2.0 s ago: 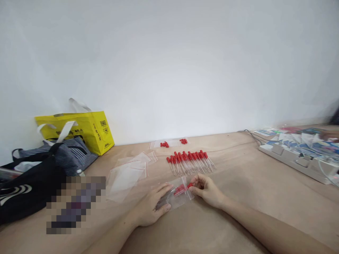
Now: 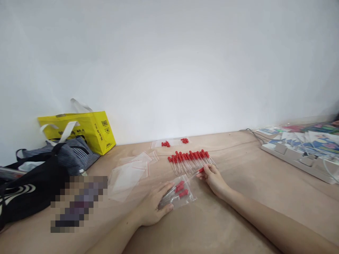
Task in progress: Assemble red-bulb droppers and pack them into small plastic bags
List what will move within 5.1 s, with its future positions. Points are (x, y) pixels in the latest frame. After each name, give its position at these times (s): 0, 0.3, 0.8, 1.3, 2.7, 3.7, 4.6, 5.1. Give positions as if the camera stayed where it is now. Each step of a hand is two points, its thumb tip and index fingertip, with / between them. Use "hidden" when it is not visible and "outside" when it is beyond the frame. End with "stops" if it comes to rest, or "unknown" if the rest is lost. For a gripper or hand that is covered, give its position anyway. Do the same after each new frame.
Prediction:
red-bulb dropper: (195, 174) (196, 174) (195, 177) (181, 189) hidden hidden hidden hidden
red-bulb dropper: hidden hidden hidden hidden (183, 160) (199, 172) (178, 183) hidden
right hand: (204, 164)/(204, 169) (205, 164)/(205, 168) (201, 166)/(203, 171) (184, 185)/(186, 185) (182, 158)/(184, 155) (204, 161)/(206, 163) (181, 179)/(183, 178) (188, 177)/(186, 176)

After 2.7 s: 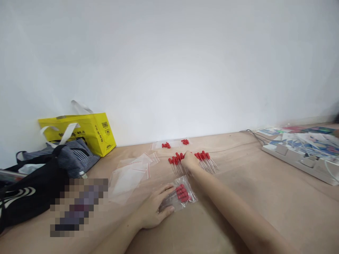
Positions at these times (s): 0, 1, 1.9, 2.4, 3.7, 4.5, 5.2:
small clear zip bag: (178, 195) (178, 193) (177, 194) (177, 194) (166, 182) stops
red-bulb dropper: (183, 162) (200, 173) (179, 185) hidden hidden hidden hidden
left hand: (172, 209)/(177, 189) (171, 208)/(176, 187) (171, 207)/(175, 185) (169, 207)/(177, 193) (160, 192)/(159, 198) (157, 195)/(161, 189) (157, 200)/(162, 193)
right hand: (183, 159)/(185, 157) (205, 163)/(207, 164) (182, 181)/(184, 180) (189, 179)/(187, 178) (172, 192)/(177, 194) (177, 189)/(177, 188) (183, 194)/(177, 188)

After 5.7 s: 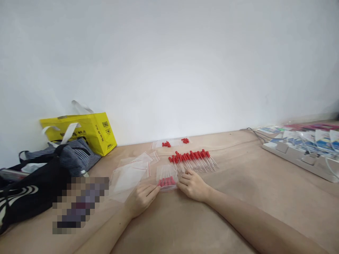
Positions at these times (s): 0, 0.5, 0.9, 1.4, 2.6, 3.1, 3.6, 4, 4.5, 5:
small clear zip bag: (167, 178) (168, 178) (169, 178) (167, 178) (166, 183) (172, 185) (224, 157) (223, 159) (228, 158) (228, 158)
small clear zip bag: (129, 177) (129, 177) (129, 177) (129, 177) (129, 177) (130, 174) (130, 174) (132, 173) (159, 189) (161, 195)
left hand: (156, 191)/(162, 190) (154, 192)/(162, 188) (156, 191)/(163, 190) (169, 188)/(171, 190) (163, 195)/(156, 200) (143, 177)/(142, 172) (137, 179)/(139, 184) (136, 179)/(139, 175) (168, 214)/(169, 208) (173, 212)/(174, 190)
right hand: (178, 184)/(181, 188) (180, 182)/(182, 186) (178, 183)/(181, 187) (175, 185)/(178, 190) (174, 187)/(175, 180) (181, 181)/(185, 171) (230, 156)/(233, 152) (226, 156)/(227, 153) (210, 153)/(211, 155) (206, 153)/(210, 156)

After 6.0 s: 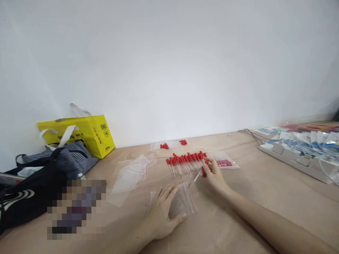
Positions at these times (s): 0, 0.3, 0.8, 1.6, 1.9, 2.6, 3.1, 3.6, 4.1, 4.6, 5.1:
small clear zip bag: (173, 202) (173, 202) (173, 200) (178, 196) stops
red-bulb dropper: (201, 171) (198, 175) (184, 196) (179, 198) (179, 198) (178, 199) (178, 199) (177, 198) hidden hidden hidden
red-bulb dropper: hidden hidden hidden hidden hidden (203, 160) (206, 173) (191, 183) (185, 189) (176, 194) (177, 195)
left hand: (182, 216)/(179, 188) (182, 216)/(179, 187) (183, 215)/(181, 186) (174, 210)/(176, 194) (172, 207)/(177, 197) (171, 210)/(176, 199) (171, 208)/(176, 197) (172, 208)/(176, 194) stops
right hand: (203, 164)/(203, 160) (201, 166)/(202, 165) (187, 196)/(190, 190) (187, 194)/(186, 196) (194, 179)/(192, 182) (202, 159)/(201, 156) (206, 166)/(207, 159) (195, 176)/(195, 175) (188, 184)/(192, 184) (194, 180)/(193, 183) (197, 162)/(196, 159)

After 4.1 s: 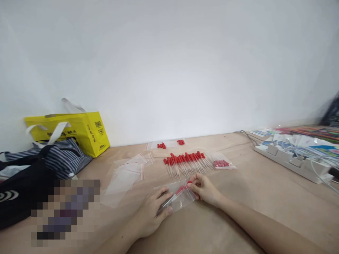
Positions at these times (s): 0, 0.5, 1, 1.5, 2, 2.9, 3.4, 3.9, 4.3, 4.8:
red-bulb dropper: (183, 189) (174, 195) (175, 196) (174, 196) hidden hidden hidden hidden hidden hidden
red-bulb dropper: hidden hidden (197, 162) (200, 169) (191, 180) (176, 195) hidden hidden hidden hidden
red-bulb dropper: hidden hidden hidden hidden hidden hidden (192, 161) (187, 160) (202, 167) (188, 180)
left hand: (170, 209)/(173, 194) (169, 210)/(173, 195) (169, 210)/(174, 195) (168, 207)/(174, 195) (169, 210)/(173, 194) (168, 210)/(173, 193) (168, 210)/(173, 193) (168, 211)/(173, 194) (169, 210)/(172, 192) (169, 210)/(170, 186)
right hand: (186, 184)/(190, 184) (192, 180)/(191, 184) (194, 162)/(194, 160) (200, 166)/(199, 156) (193, 175)/(196, 172) (183, 190)/(190, 195) (189, 159)/(190, 156) (187, 159)/(187, 156) (202, 161)/(204, 163) (191, 173)/(196, 174)

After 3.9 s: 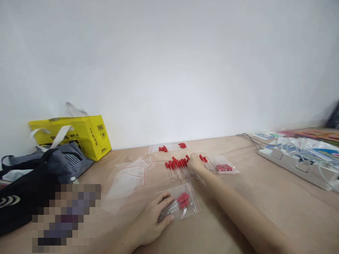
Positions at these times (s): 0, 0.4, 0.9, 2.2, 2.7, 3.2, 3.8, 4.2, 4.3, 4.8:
red-bulb dropper: (190, 164) (205, 172) (191, 185) hidden hidden hidden hidden hidden hidden hidden
red-bulb dropper: hidden hidden hidden hidden (201, 165) (200, 172) (204, 185) (188, 200) (186, 203) (181, 205)
left hand: (171, 218)/(175, 200) (172, 217)/(174, 197) (171, 216)/(172, 191) (172, 216)/(173, 195) (172, 218)/(173, 197) unknown
right hand: (189, 162)/(189, 159) (205, 166)/(207, 167) (194, 177)/(199, 178) (199, 171)/(198, 171) (198, 163)/(199, 161) (198, 168)/(201, 157) (205, 179)/(206, 177) (195, 197)/(193, 193) (194, 201)/(193, 194) (187, 204)/(189, 204)

